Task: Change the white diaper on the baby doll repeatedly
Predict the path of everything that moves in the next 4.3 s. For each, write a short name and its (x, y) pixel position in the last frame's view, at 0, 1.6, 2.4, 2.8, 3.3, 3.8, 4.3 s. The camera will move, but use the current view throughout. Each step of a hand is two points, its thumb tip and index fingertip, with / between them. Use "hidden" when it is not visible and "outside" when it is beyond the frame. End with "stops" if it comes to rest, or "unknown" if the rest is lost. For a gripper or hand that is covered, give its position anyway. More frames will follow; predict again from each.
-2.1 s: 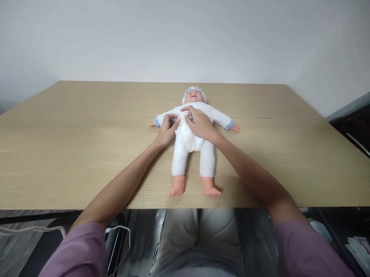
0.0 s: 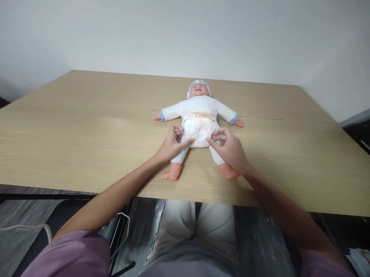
baby doll in white clothes: (200, 122) (200, 122) (200, 122) (200, 122) (200, 125) (248, 223) outside
white diaper with orange print: (200, 130) (200, 130) (200, 130) (201, 132) (201, 132) (271, 250) outside
left hand: (195, 140)/(183, 133) (197, 141)/(194, 141) (194, 137)/(194, 136) (181, 134)/(181, 130) (179, 115)/(174, 108) (190, 236)/(180, 209) outside
right hand: (207, 139)/(214, 137) (201, 145)/(203, 144) (206, 143)/(209, 143) (225, 136)/(226, 129) (221, 115)/(223, 109) (250, 171)/(248, 157) (228, 256)/(219, 239)

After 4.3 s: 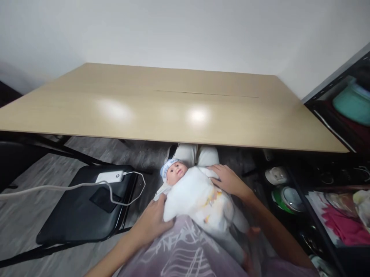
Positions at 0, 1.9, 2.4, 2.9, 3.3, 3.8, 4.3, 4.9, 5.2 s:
baby doll in white clothes: (201, 200) (202, 190) (198, 198) (195, 203) (196, 202) (193, 208) (204, 192) (198, 146) (195, 129)
white diaper with orange print: (216, 210) hidden hidden (213, 166) (212, 158) (212, 158) hidden hidden hidden
left hand: (169, 219)/(167, 208) (234, 206)/(237, 190) (231, 218)/(236, 201) (224, 223)/(230, 212) (227, 228)/(234, 217) (166, 217)/(159, 194) (173, 178)/(173, 160) (174, 133)/(168, 124) (173, 120)/(165, 116)

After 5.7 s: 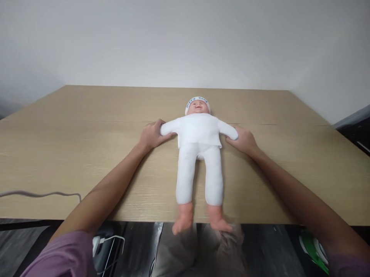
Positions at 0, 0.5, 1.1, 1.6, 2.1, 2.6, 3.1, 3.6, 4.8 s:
baby doll in white clothes: (199, 141) (197, 119) stops
white diaper with orange print: hidden hidden hidden (232, 263) outside outside (208, 267) (204, 238) (202, 211)
left hand: (176, 133)/(165, 126) (169, 117)/(163, 110) (169, 123)/(165, 113) (218, 248)/(213, 242) outside/(238, 264) outside (202, 255)/(202, 240) (196, 255)/(197, 251) (216, 156)/(222, 148)
right hand: (227, 137)/(228, 132) (222, 119)/(228, 116) (228, 130)/(231, 117) (251, 245)/(247, 239) (241, 266)/(234, 251) outside/(232, 267) (233, 245)/(239, 251) (192, 214)/(186, 191) (189, 206)/(185, 182)

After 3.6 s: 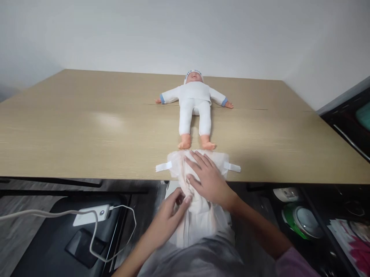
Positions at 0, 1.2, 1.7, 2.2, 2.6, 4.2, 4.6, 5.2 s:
baby doll in white clothes: (195, 100) (194, 99) (193, 92) (193, 88) (193, 97) (193, 110) stops
white diaper with orange print: (198, 192) (196, 174) (191, 140) (190, 125) (192, 129) (192, 106) (192, 108) (193, 111)
left hand: (191, 201)/(191, 202) (209, 126)/(214, 122) (214, 90)/(213, 80) (210, 88)/(210, 81) (203, 123)/(204, 109) (182, 100)/(183, 101) unknown
right hand: (188, 176)/(183, 159) (186, 170)/(182, 153) (182, 124)/(181, 114) (191, 114)/(189, 112) (202, 118)/(205, 100) (207, 105)/(205, 109) unknown

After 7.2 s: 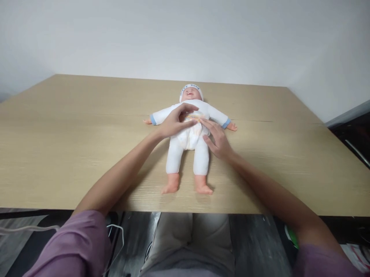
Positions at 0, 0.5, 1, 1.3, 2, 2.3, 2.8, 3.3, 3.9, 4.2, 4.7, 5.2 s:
left hand: (197, 121)/(197, 111) (166, 134)/(157, 131) (163, 124)/(157, 122) (174, 116)/(172, 110) (179, 121)/(175, 118) (179, 120)/(174, 119) (181, 149)/(180, 159) (188, 147)/(178, 150) (186, 147)/(182, 148) (185, 147)/(183, 148) (186, 147)/(175, 139) unknown
right hand: (203, 136)/(198, 121) (183, 122)/(181, 121) (176, 129)/(177, 123) (174, 128)/(176, 116) (184, 120)/(178, 113) (187, 120)/(180, 110) (191, 157)/(190, 153) (195, 149)/(195, 146) (193, 154)/(191, 148) (192, 155)/(191, 147) (195, 147)/(202, 142) (195, 148)/(198, 149)

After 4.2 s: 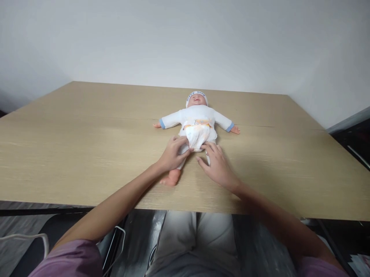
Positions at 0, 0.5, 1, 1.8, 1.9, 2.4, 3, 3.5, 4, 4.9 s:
baby doll in white clothes: (197, 127) (197, 127) (197, 127) (197, 127) (197, 127) (198, 130) (201, 144) outside outside outside
white diaper with orange print: (198, 135) (197, 137) (197, 138) (198, 138) (198, 138) (198, 138) (203, 155) outside outside outside
left hand: (193, 149)/(191, 150) (194, 149)/(183, 142) unknown
right hand: (199, 157)/(198, 150) (202, 149)/(208, 145) (201, 150)/(205, 152) (207, 149)/(207, 147) (212, 153)/(209, 148) (216, 125)/(221, 116) (223, 131)/(225, 129) (245, 265)/(236, 246) (225, 255)/(219, 240) (237, 259)/(233, 252)

